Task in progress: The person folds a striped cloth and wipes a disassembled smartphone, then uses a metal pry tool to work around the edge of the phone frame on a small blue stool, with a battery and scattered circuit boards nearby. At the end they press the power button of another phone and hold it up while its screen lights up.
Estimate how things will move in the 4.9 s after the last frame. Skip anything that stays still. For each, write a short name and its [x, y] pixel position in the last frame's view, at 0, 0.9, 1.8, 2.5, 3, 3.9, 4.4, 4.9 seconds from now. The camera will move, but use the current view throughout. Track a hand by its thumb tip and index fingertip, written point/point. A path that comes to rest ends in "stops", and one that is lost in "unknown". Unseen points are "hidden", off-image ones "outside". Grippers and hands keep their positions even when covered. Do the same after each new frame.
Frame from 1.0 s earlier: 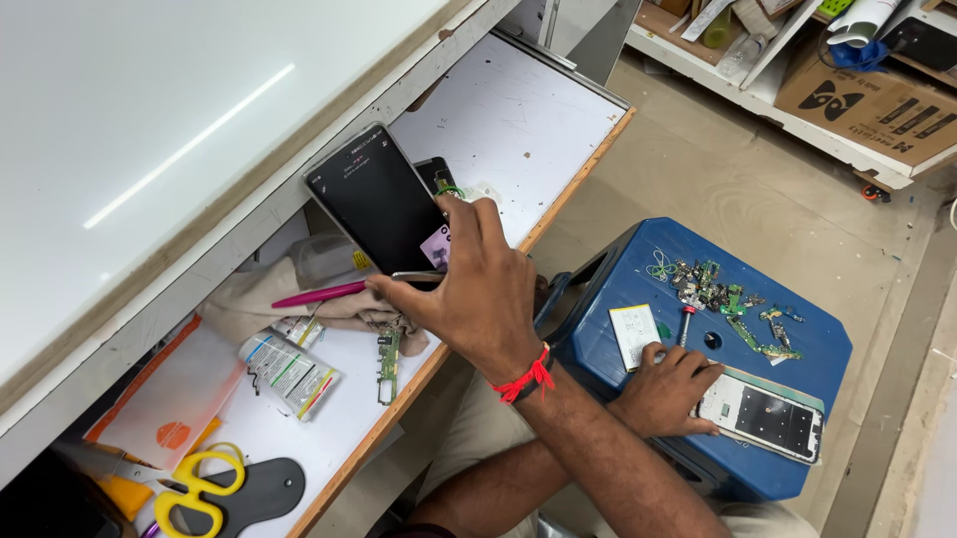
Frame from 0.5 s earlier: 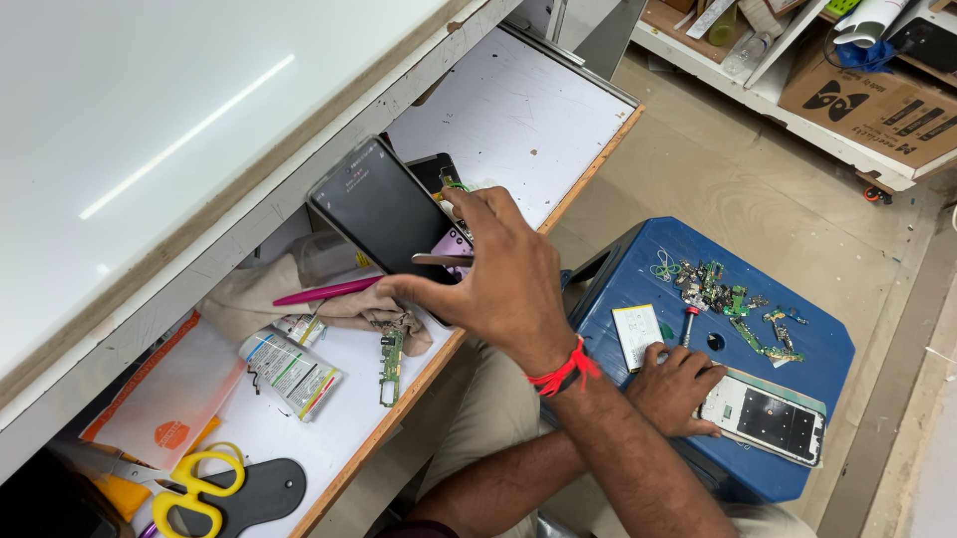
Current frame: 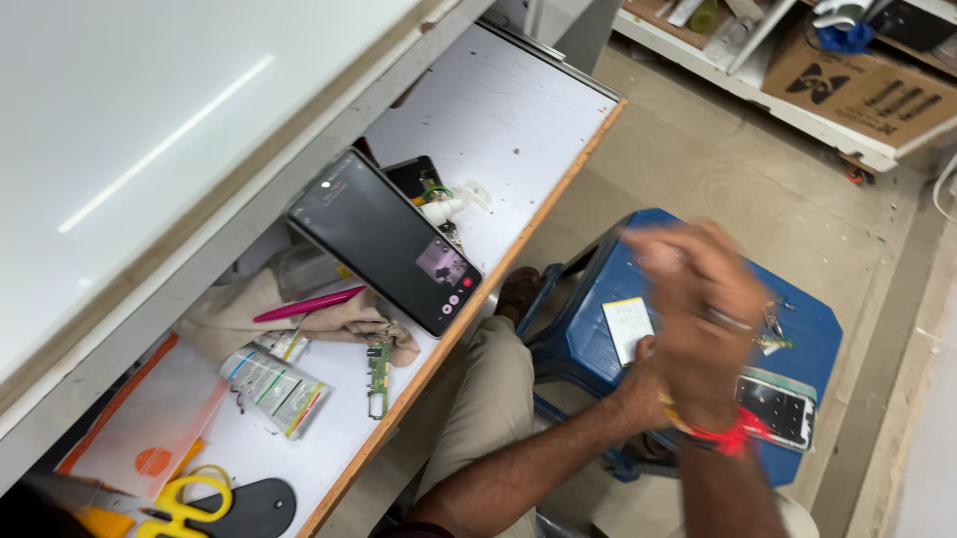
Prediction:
black smartphone: [384, 242] [384, 242] [384, 242] [384, 242] [384, 242] [384, 242] [384, 242] [365, 227]
metal tweezers: [728, 320] [819, 459] [784, 460] [782, 455] [799, 463] [781, 462] [801, 465] [817, 472]
left hand: [718, 410]/[726, 354] [702, 416]/[720, 353] [699, 419]/[718, 356] [729, 425]/[740, 392] [712, 381]/[713, 381] [715, 428]/[726, 361] [492, 342]/[436, 323] [391, 260]/[346, 247]
right hand: [657, 251]/[645, 247] [801, 434]/[788, 422] [755, 446]/[760, 431] [763, 441]/[759, 428] [792, 450]/[778, 438] [764, 448]/[765, 441] [787, 445]/[779, 440] [805, 452]/[794, 446]

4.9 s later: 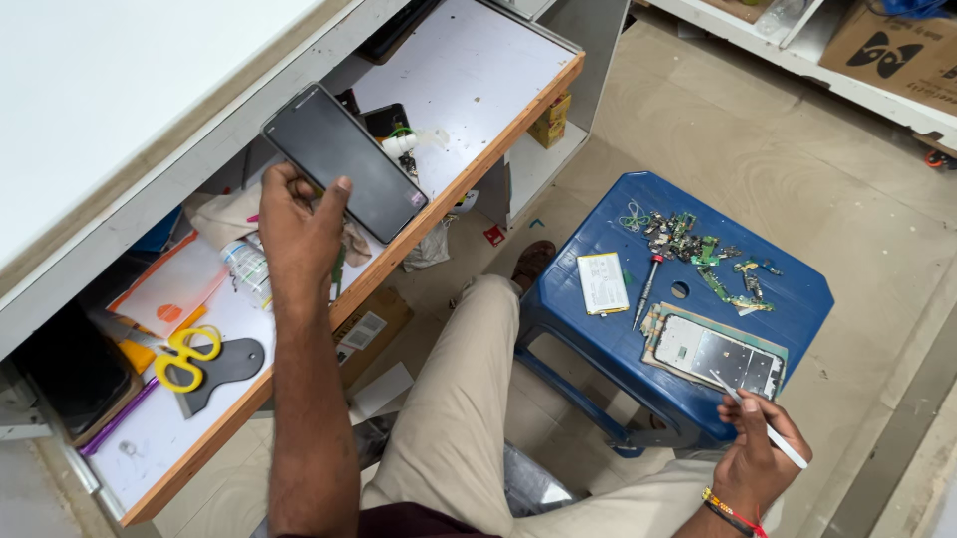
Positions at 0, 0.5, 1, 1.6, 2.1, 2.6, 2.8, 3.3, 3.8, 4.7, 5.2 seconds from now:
black smartphone: [345, 163] [466, 182] [623, 204] stops
metal tweezers: [760, 418] [756, 416] [768, 425] [770, 422] [765, 416] [766, 419] [763, 421] [772, 400] [741, 379] [762, 355] [770, 354]
left hand: [346, 178]/[314, 167] [445, 204]/[410, 175] [624, 191]/[626, 157] [616, 195]/[617, 167] [623, 195]/[623, 171] [624, 198]/[621, 168] [621, 201]/[617, 173] stops
right hand: [749, 398]/[743, 394] [747, 395]/[741, 390] [770, 409]/[764, 399] [769, 404]/[763, 397] [763, 397]/[759, 393] [754, 401]/[761, 395] [744, 404]/[756, 398] [759, 389]/[776, 386] [728, 364]/[741, 367] [754, 338]/[760, 345] [759, 338]/[765, 344]

